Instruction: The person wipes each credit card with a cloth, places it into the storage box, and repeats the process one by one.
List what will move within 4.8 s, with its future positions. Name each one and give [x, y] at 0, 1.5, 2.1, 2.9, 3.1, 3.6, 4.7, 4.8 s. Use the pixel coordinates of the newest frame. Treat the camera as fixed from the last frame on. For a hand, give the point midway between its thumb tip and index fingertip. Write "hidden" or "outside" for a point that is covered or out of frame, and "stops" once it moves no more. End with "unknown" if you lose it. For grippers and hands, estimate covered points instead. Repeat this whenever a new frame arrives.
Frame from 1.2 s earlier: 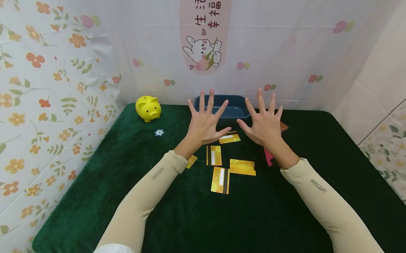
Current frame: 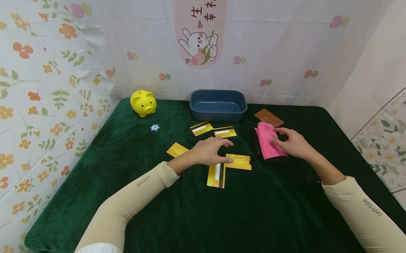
yellow credit card: [239, 162] [237, 161] [237, 162] [238, 161] [239, 160] [238, 158] [235, 154] [235, 152]
left hand: [235, 153] [233, 160] [233, 162] [234, 160] [235, 158] [234, 155] [232, 151] [231, 150]
right hand: [274, 135] [269, 136] [267, 134] [265, 135] [265, 135] [265, 134] [269, 128] [270, 127]

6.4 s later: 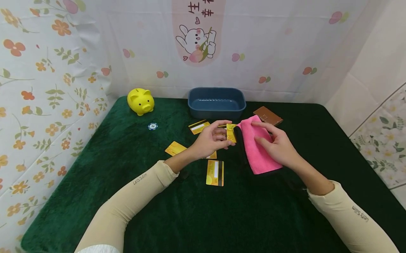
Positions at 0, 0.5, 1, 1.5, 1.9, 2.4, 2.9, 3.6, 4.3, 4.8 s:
yellow credit card: [232, 133] [232, 131] [231, 131] [231, 130] [231, 129] [233, 127] [237, 129] [238, 127] stops
pink and black cloth: [258, 145] [256, 141] [253, 139] [249, 137] [247, 126] [248, 124] [254, 124] [260, 129] [267, 139] [265, 144]
left hand: [234, 132] [234, 131] [234, 130] [233, 130] [233, 129] [234, 128] [235, 129] [231, 126] stops
right hand: [256, 130] [251, 132] [248, 134] [245, 134] [239, 138] [246, 138] [252, 137] [263, 132] [273, 127] [268, 128]

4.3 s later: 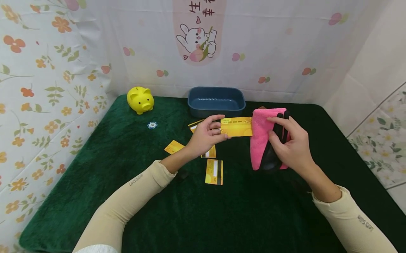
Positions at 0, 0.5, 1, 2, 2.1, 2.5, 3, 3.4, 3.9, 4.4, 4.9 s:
yellow credit card: [237, 126] [235, 125] [234, 125] [234, 127] [235, 127] [232, 129] [230, 130] [229, 129] [230, 123] [234, 123] [236, 126]
pink and black cloth: [266, 138] [265, 143] [263, 146] [262, 146] [263, 145] [257, 143] [255, 144] [252, 146] [252, 148] [256, 152] [267, 148]
right hand: [273, 126] [268, 127] [264, 128] [262, 128] [263, 127] [256, 126] [252, 127] [249, 129] [248, 134] [251, 137] [264, 133]

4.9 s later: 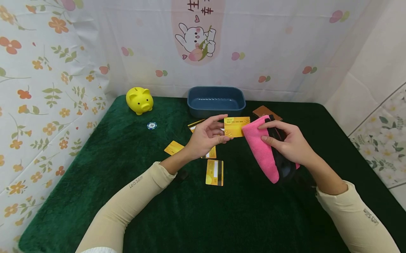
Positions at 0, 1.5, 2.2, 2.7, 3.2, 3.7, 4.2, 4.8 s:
yellow credit card: [236, 126] [235, 123] [233, 122] [232, 124] [226, 158] stops
pink and black cloth: [268, 149] [270, 141] [268, 144] [262, 146] [258, 148] [262, 149] stops
left hand: [230, 128] [225, 125] [221, 122] [225, 126] [232, 128] [232, 143] [227, 153] [226, 153]
right hand: [264, 134] [267, 124] [266, 126] [260, 130] [255, 132] [259, 133] stops

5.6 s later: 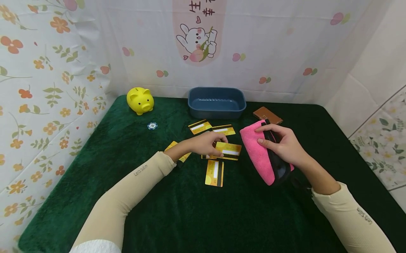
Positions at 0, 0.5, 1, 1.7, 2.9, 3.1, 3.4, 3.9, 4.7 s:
yellow credit card: [228, 151] [231, 143] [231, 139] [232, 137] [230, 134] [228, 133] [226, 132] [229, 127] [234, 130]
pink and black cloth: [265, 152] [263, 154] [263, 155] [261, 159] [255, 148] [252, 148] [249, 148] [249, 152] [266, 149]
left hand: [227, 152] [230, 138] [231, 137] [229, 138] [229, 134] [229, 134] [230, 134] [229, 132] [227, 130]
right hand: [261, 136] [260, 138] [259, 139] [257, 143] [254, 131] [251, 131] [247, 131] [246, 138] [264, 133]

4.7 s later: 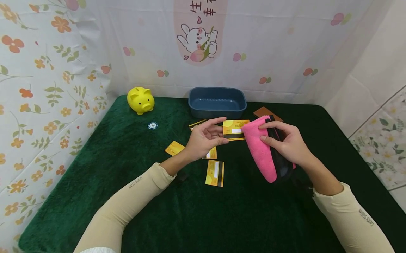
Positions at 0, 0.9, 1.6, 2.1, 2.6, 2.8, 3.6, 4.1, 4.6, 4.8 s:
yellow credit card: [235, 130] [227, 120] [218, 113] [212, 105] [211, 101] [208, 99] [203, 102] [201, 103] [207, 105] [207, 105]
pink and black cloth: [266, 148] [267, 145] [262, 151] [260, 151] [260, 151] [260, 152] stops
left hand: [228, 130] [219, 122] [211, 113] [206, 103] [205, 98] [204, 96] [198, 98] [197, 101] stops
right hand: [264, 133] [266, 129] [259, 135] [258, 135] [257, 136] [257, 136] [256, 138] stops

